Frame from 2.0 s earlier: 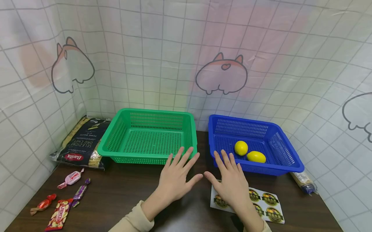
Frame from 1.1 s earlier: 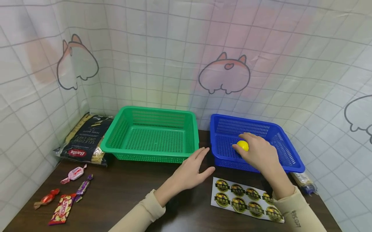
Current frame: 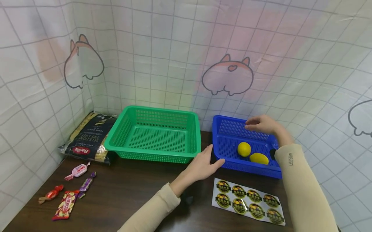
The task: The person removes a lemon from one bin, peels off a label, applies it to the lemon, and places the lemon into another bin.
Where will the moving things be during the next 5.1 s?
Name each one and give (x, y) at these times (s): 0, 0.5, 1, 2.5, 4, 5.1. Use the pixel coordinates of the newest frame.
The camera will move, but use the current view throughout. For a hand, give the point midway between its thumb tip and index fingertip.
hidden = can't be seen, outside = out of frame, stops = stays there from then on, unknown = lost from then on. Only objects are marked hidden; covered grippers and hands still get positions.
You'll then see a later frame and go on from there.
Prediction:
yellow lemon: (244, 150) (244, 150) (244, 150) (240, 144) (224, 143) (210, 185)
left hand: (216, 149) (217, 148) (217, 147) (218, 148) (219, 154) (211, 183)
right hand: (242, 125) (244, 124) (240, 130) (234, 137) (215, 139) (201, 172)

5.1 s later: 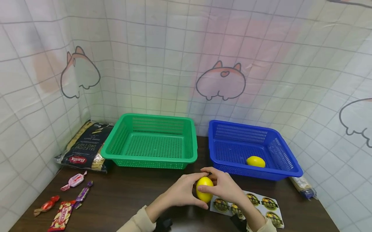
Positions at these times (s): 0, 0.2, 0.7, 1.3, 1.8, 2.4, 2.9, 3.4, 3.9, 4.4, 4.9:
yellow lemon: (205, 189) (202, 193) (197, 200) stops
round black and gold sticker: (221, 190) (221, 190) (221, 190) (221, 190) (221, 190) (221, 190) (221, 190) (220, 191) (220, 188) (212, 187) (204, 195)
left hand: (208, 187) (206, 192) (201, 201) stops
right hand: (198, 176) (196, 180) (191, 188) (196, 185) (217, 177) (219, 184) (216, 186) (217, 186) (219, 183) (212, 180) (202, 187)

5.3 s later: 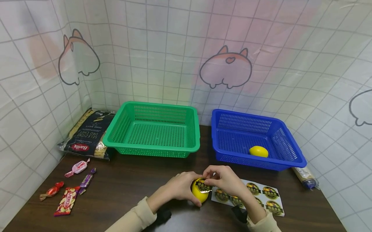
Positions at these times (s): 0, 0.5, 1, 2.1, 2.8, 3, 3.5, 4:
yellow lemon: (200, 190) (200, 190) (200, 190) (199, 188) (204, 179) stops
left hand: (203, 188) (202, 188) (202, 188) (202, 188) (205, 176) (206, 174) (205, 165) (206, 165)
right hand: (203, 178) (202, 178) (201, 178) (200, 178) (201, 173) (201, 172) (201, 172) (201, 169)

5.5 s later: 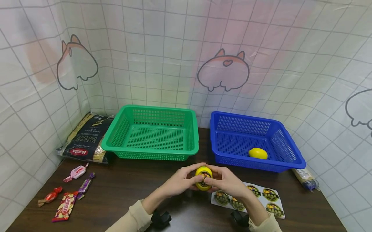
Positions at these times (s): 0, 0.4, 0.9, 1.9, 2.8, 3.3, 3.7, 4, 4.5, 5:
yellow lemon: (204, 178) (204, 180) (205, 181) (205, 181) (205, 177) (197, 167) (190, 153) (182, 143) (184, 131) (176, 114)
round black and gold sticker: (204, 179) (204, 180) (205, 182) (206, 179) (206, 176) (197, 167) (188, 154) (181, 143) (183, 130) (175, 110)
left hand: (204, 167) (204, 168) (204, 169) (204, 167) (202, 167) (194, 157) (186, 145) (179, 136) (180, 123) (173, 107)
right hand: (201, 170) (201, 171) (203, 173) (205, 169) (209, 166) (207, 166) (203, 160) (200, 151) (197, 143) (195, 142)

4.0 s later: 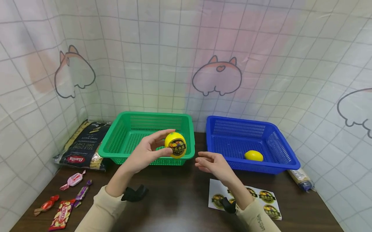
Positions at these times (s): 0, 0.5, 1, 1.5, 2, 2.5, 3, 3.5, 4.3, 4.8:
yellow lemon: (176, 145) (177, 133) (169, 117) (160, 115) (149, 126) (144, 137) (146, 140) (145, 139) (136, 137) (136, 137)
round black and gold sticker: (177, 147) (179, 134) (171, 114) (161, 112) (152, 124) (149, 133) (150, 135) (148, 134) (142, 133) (137, 131)
left hand: (175, 140) (176, 127) (169, 112) (160, 109) (152, 121) (148, 131) (149, 134) (148, 132) (156, 112) (171, 110)
right hand: (197, 154) (193, 146) (191, 145) stops

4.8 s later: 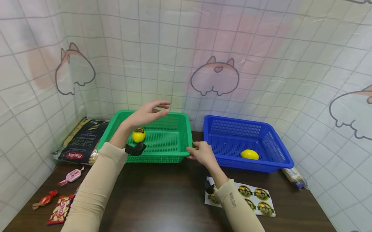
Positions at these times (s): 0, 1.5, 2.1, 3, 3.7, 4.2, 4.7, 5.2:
left hand: (170, 109) (202, 170) (203, 170) (207, 155) (210, 150) (210, 148) stops
right hand: (188, 144) (207, 173) (209, 178) (226, 163) (244, 132) (244, 132) (246, 142) (247, 150)

